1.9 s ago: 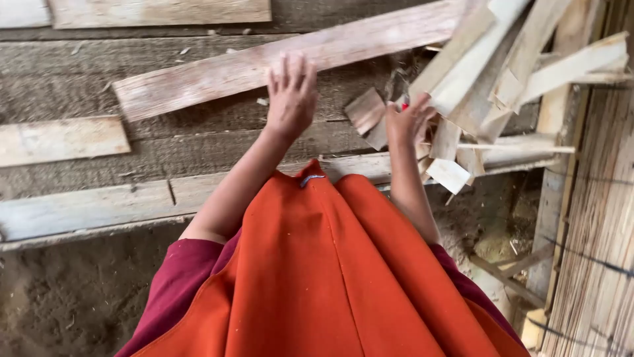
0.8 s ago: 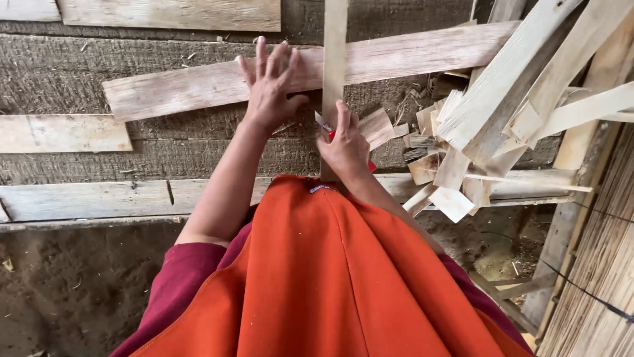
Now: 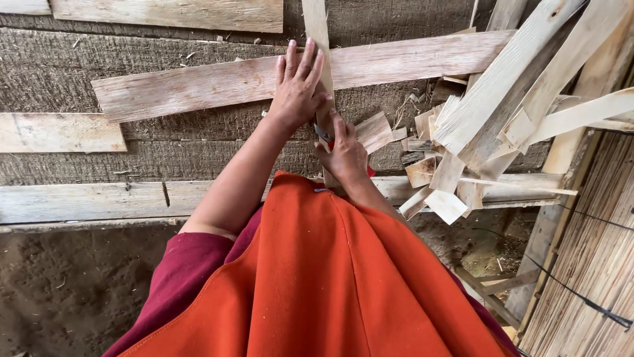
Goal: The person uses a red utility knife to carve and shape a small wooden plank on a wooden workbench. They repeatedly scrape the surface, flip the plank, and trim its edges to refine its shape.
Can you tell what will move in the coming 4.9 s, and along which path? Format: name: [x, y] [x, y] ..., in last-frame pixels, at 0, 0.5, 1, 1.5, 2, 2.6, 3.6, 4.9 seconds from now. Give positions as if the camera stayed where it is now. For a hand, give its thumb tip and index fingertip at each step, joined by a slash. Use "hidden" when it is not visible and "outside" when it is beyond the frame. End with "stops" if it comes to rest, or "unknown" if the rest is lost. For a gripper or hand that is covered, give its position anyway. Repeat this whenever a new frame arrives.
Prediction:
red utility knife: [335, 147] [368, 115] [344, 96] [341, 97] [347, 127] [352, 160] [345, 122] [344, 126]
right hand: [314, 144]/[335, 110] [355, 97]/[354, 87] [340, 78]/[345, 71] [333, 76]/[339, 71] [319, 74]/[334, 67] [336, 114]/[338, 114] [321, 76]/[328, 71] [320, 77]/[328, 71]

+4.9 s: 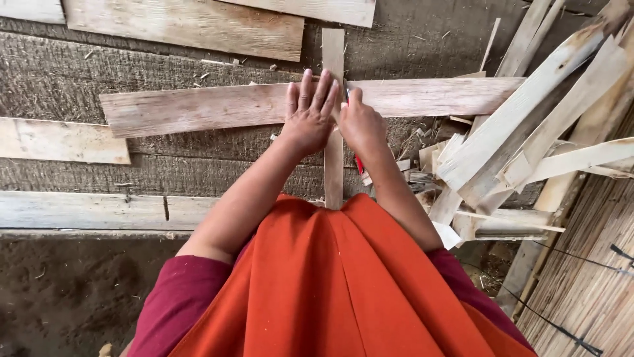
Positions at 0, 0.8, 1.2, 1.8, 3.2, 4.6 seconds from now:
red utility knife: [358, 157] [365, 179] [370, 174] [359, 156] [370, 160] [357, 126]
narrow wooden guide strip: [334, 119] [333, 118] [338, 118] [335, 116] [389, 182] [398, 214]
long pinkish wooden plank: [300, 101] [303, 102] [307, 102] [302, 101] [311, 111] [210, 99]
left hand: [333, 123]/[335, 86] [334, 119]/[338, 81] [337, 121]/[337, 84] [334, 124]/[335, 83] [313, 124]/[331, 78] [312, 143]/[336, 89]
right hand: [339, 107]/[347, 102] [350, 136]/[352, 127] [354, 141]/[361, 138] [339, 105]/[346, 102] [350, 157]/[372, 151] [350, 127]/[357, 104]

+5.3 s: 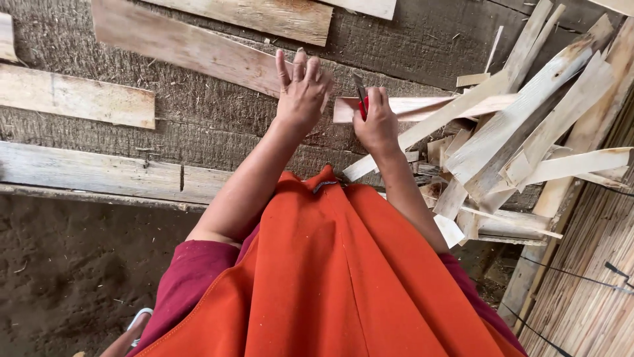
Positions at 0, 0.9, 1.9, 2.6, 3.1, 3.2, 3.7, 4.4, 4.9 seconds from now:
red utility knife: [363, 104] [390, 107] [416, 135] [375, 127] [391, 138] [417, 141] [404, 121] [408, 115] [407, 135]
narrow wooden guide strip: [428, 126] [428, 126] [454, 107] [397, 102] [410, 119] [433, 125] [444, 118] stops
short pinkish wooden plank: [421, 107] [344, 77] [327, 83] [322, 97] [322, 97] [325, 97] [322, 98] stops
left hand: [308, 96]/[326, 79] [320, 97]/[328, 50] [346, 94]/[346, 62] [347, 119]/[354, 87] [349, 117]/[359, 86] [353, 115]/[362, 86] [340, 112]/[340, 79] [342, 113]/[344, 82] [358, 111]/[363, 81]
right hand: [356, 111]/[367, 95] [387, 119]/[397, 95] [411, 140]/[421, 131] [362, 130]/[386, 107] [383, 138]/[402, 121] [406, 139]/[426, 129] [396, 116]/[409, 116] [391, 111]/[405, 120] [401, 116]/[406, 119]

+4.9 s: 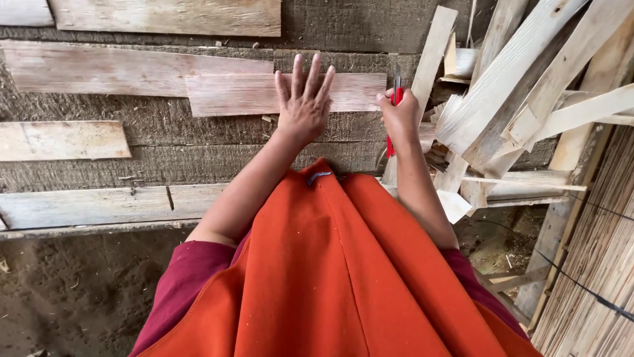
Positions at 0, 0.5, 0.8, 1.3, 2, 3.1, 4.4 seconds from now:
red utility knife: [394, 111] [412, 99] [407, 98] stops
short pinkish wooden plank: [287, 93] [287, 96] [292, 102] [279, 112] [293, 106] [302, 113] [311, 112]
left hand: [331, 100]/[331, 66] [308, 96]/[317, 75] [300, 128]/[310, 127] [250, 110]/[241, 82] [281, 111]/[271, 81] [302, 117]/[293, 84] [310, 121]/[297, 87]
right hand: [380, 95]/[386, 98] [367, 87]/[378, 60] [331, 112]/[322, 75] [333, 91]/[331, 74] [327, 67]/[321, 44] [360, 55]/[361, 31] [364, 62]/[363, 33]

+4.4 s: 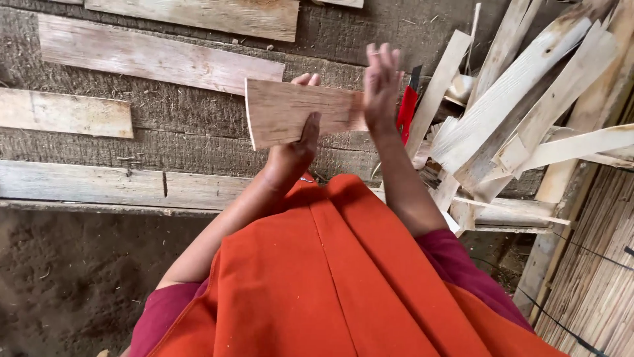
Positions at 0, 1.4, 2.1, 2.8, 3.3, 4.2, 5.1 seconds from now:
long pinkish wooden plank: [160, 58] [160, 58] [152, 67] [214, 89] [225, 94] [196, 73] [201, 81]
short pinkish wooden plank: [317, 110] [300, 109] [304, 118] stops
left hand: [317, 114]/[308, 80] [273, 120]/[252, 96] [231, 110]/[221, 105] [177, 95]/[148, 50] [183, 92]/[165, 60] [136, 59]/[131, 33] [146, 64]/[127, 33]
right hand: [371, 72]/[373, 45] [301, 119]/[312, 87] [257, 80]/[272, 78] [224, 50]/[224, 20] [221, 59]/[216, 34] [248, 69]/[244, 55] [280, 40]/[282, 11]

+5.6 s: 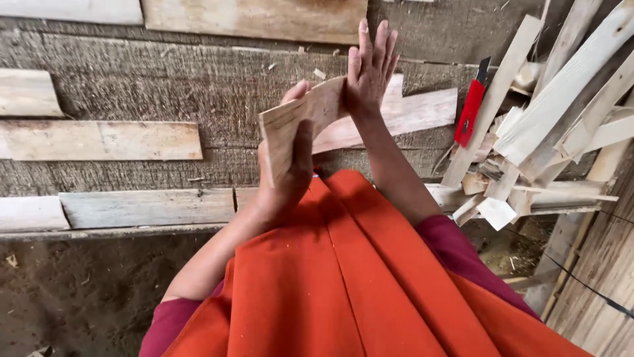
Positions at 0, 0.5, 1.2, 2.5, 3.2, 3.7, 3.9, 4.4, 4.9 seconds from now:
long pinkish wooden plank: [322, 104] [327, 105] [286, 106] [94, 95] [1, 37] outside [2, 30] [3, 31] [5, 41]
left hand: [304, 123]/[301, 89] [312, 118]/[313, 83] [208, 111]/[236, 101] [38, 92]/[69, 80] outside outside outside outside [44, 34]/outside
right hand: [356, 52]/[364, 24] [387, 51]/[398, 27] [367, 87]/[377, 95] [149, 121]/[110, 75] [58, 70]/[9, 19] [65, 66]/[16, 14] [67, 66]/[16, 13] [63, 64]/[10, 12] [121, 77]/[83, 18]

